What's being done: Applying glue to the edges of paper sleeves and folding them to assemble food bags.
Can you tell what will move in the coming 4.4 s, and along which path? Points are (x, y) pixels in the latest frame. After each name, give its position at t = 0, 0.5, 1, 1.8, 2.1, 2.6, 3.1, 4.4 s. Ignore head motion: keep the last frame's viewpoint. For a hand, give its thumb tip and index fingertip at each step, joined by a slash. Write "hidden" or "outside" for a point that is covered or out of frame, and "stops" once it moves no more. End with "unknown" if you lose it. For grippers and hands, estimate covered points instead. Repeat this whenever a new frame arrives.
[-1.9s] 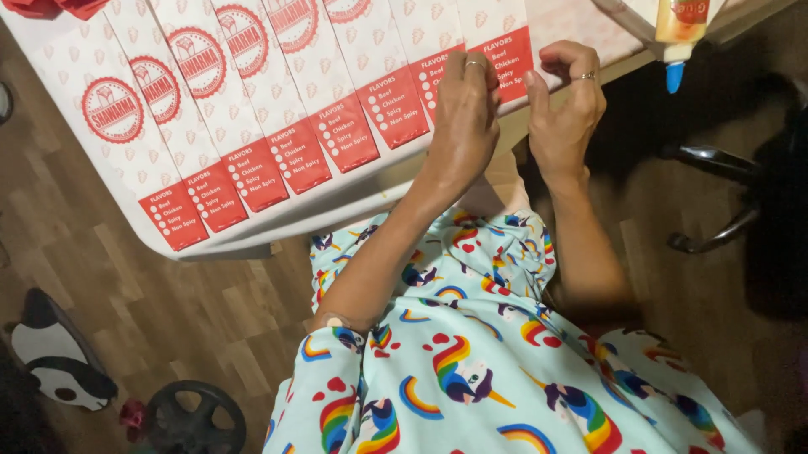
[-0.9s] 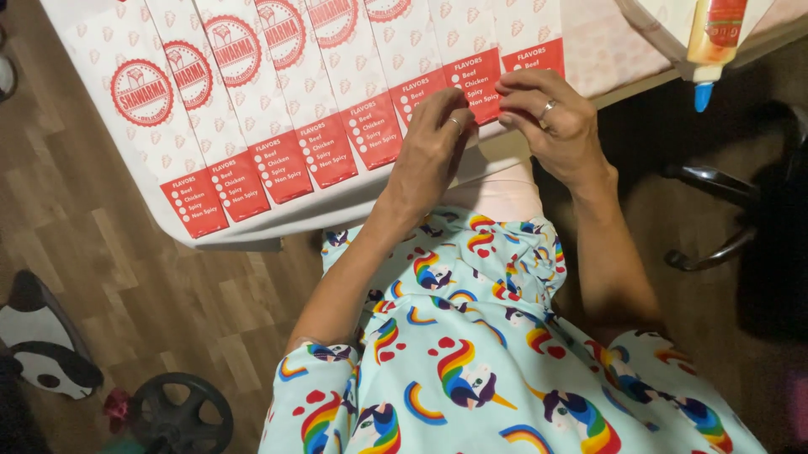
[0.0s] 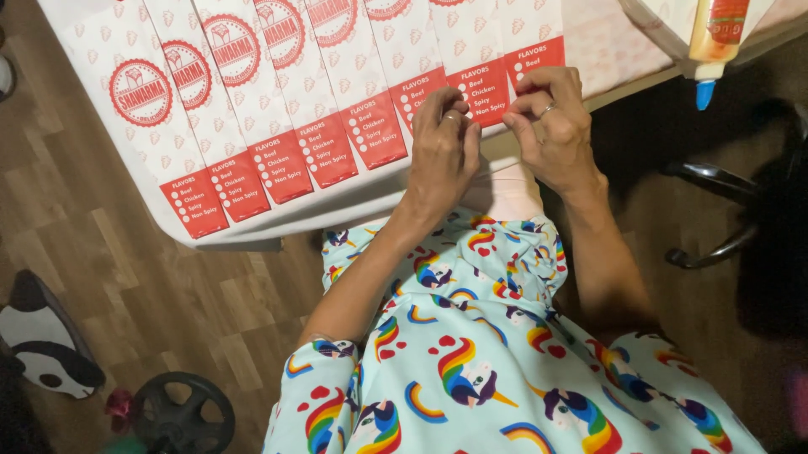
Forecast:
left hand: (473, 122)/(466, 126) (474, 128)/(464, 122) (486, 117)/(467, 113) (418, 141)/(418, 138) (422, 138)/(416, 133) (421, 146)/(418, 140) (424, 139)/(417, 148) (376, 164)/(370, 152)
right hand: (508, 106)/(517, 108) (481, 107)/(501, 89) (498, 100)/(502, 99) (440, 133)/(436, 119) (446, 129)/(442, 120) (453, 136)/(454, 134) (449, 127)/(455, 129) (402, 148)/(396, 137)

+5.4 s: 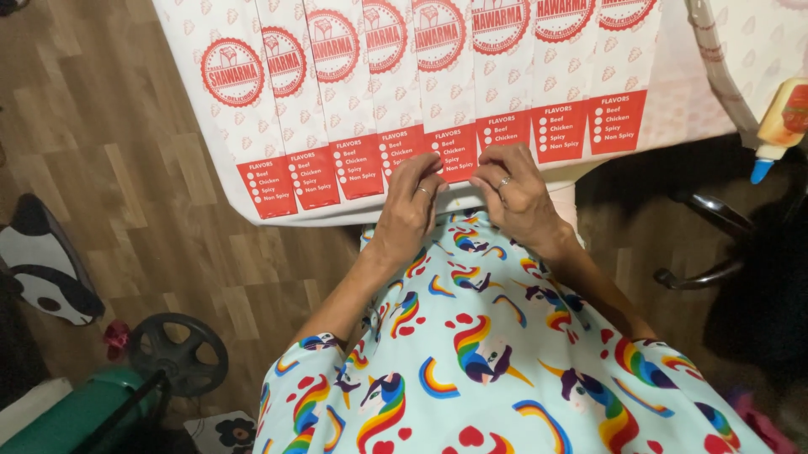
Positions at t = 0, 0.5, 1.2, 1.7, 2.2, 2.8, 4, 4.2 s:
left hand: (445, 182)/(438, 179) (443, 179)/(438, 177) (401, 195)/(399, 185) (385, 192)/(387, 186) (388, 196)/(387, 192) (393, 189)/(387, 190) (340, 206)/(335, 195) (337, 197)/(335, 191)
right hand: (472, 175)/(477, 176) (453, 170)/(464, 167) (434, 181)/(433, 173) (414, 188)/(411, 181) (413, 188)/(413, 185) (421, 181)/(429, 181) (368, 194)/(362, 185) (365, 191)/(361, 186)

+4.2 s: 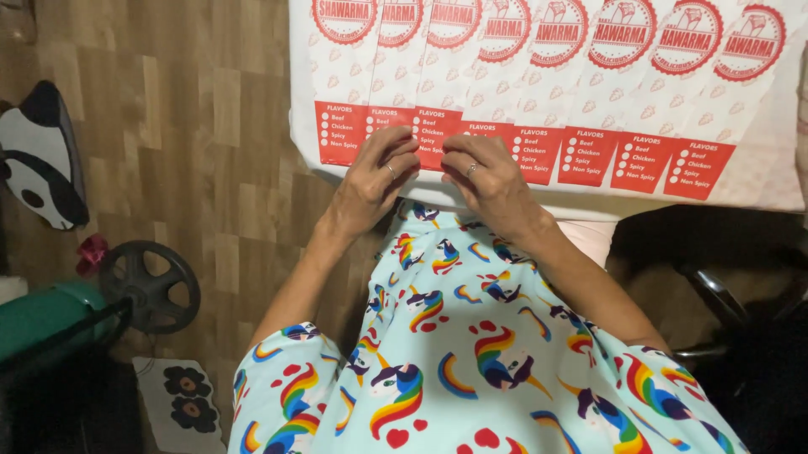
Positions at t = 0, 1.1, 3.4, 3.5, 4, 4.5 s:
right hand: (443, 168)/(442, 161) (448, 169)/(453, 177) (446, 162)/(446, 158) (448, 161)/(445, 157) (445, 155)/(442, 149) (448, 159)/(447, 156)

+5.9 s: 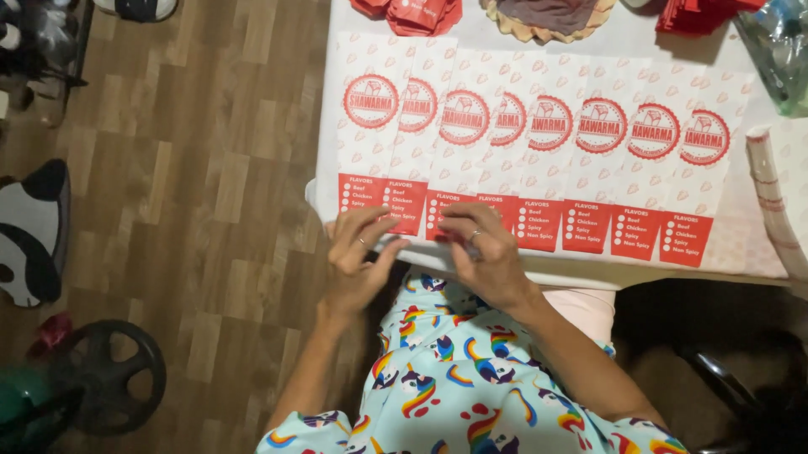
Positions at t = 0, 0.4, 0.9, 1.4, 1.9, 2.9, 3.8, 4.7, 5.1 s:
left hand: (407, 239)/(398, 222) (384, 231)/(388, 219) (384, 234)/(383, 230) (387, 227)/(382, 229) (379, 224)/(376, 220) (360, 227)/(353, 222) (337, 229)/(335, 227) (333, 217)/(327, 212) (353, 221)/(325, 207)
right hand: (450, 234)/(438, 226) (411, 230)/(406, 223) (409, 234)/(409, 235) (412, 227)/(420, 236) (405, 228)/(404, 225) (403, 225)/(397, 223) (360, 229)/(363, 231) (356, 227)/(364, 217) (365, 227)/(366, 217)

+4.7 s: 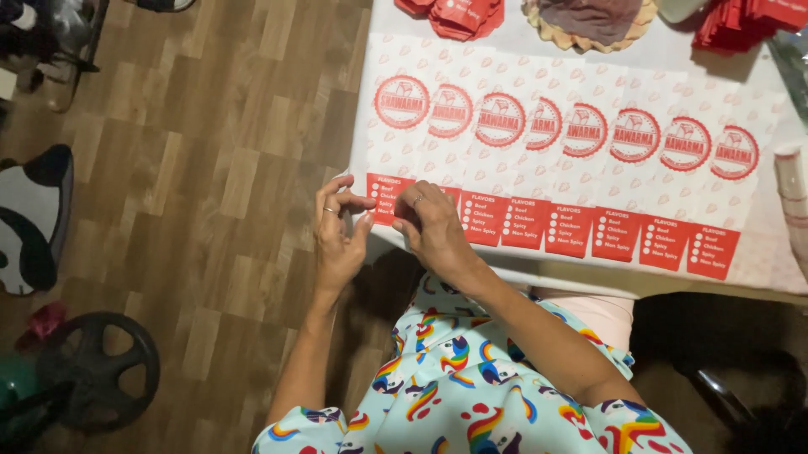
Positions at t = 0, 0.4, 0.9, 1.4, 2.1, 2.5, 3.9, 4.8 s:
mauve cloth: (590, 15) (590, 15) (590, 15) (590, 15) outside outside outside (597, 8)
left hand: (370, 212)/(365, 206) (388, 217)/(363, 201) (364, 212)/(364, 200) (393, 161)/(392, 148) (544, 10)/(544, 5) (552, 6)/outside (542, 5)/(538, 2) (396, 87)/(369, 72)
right hand: (390, 224)/(399, 214) (398, 225)/(401, 215) (403, 233)/(393, 227) (494, 169)/(488, 148) (585, 19)/(589, 9) (595, 7)/outside (605, 3)/(614, 3) (745, 211)/(772, 206)

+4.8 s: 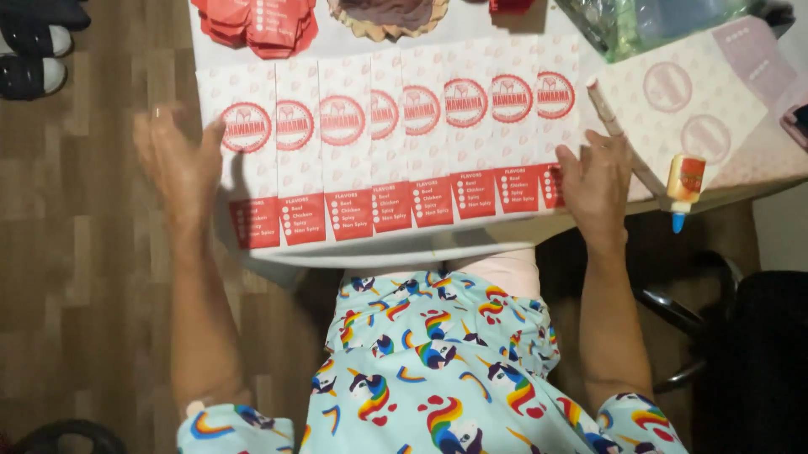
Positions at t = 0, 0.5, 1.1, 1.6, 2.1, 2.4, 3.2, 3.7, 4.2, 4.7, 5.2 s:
bunch of red and white shawarma paper sleeves: (401, 136) (400, 140) (379, 146) (395, 147) (404, 148) (423, 132) (439, 112) (455, 113) (456, 130) (455, 134) (465, 137)
red and white shawarma paper sleeve: hidden hidden hidden hidden hidden hidden hidden hidden (536, 49) (537, 77) hidden
left hand: (221, 122)/(186, 115) (268, 177)/(223, 168) (309, 178)/(260, 171) (354, 182)/(314, 165) (398, 165)/(348, 147) (431, 153)/(384, 143) (435, 130)/(448, 115) (450, 136)/(450, 147) (451, 144)/(448, 144) (453, 142)/(454, 135) (464, 142)/(469, 126)
right hand: (562, 148)/(585, 136) (541, 164)/(582, 151) (522, 152)/(497, 151) (467, 169)/(455, 160) (432, 184)/(430, 148) (449, 165)/(446, 128) (512, 135)/(509, 139) (530, 140)/(534, 147) (604, 103)/(611, 106) (609, 145)/(613, 142) (527, 171)/(515, 169)

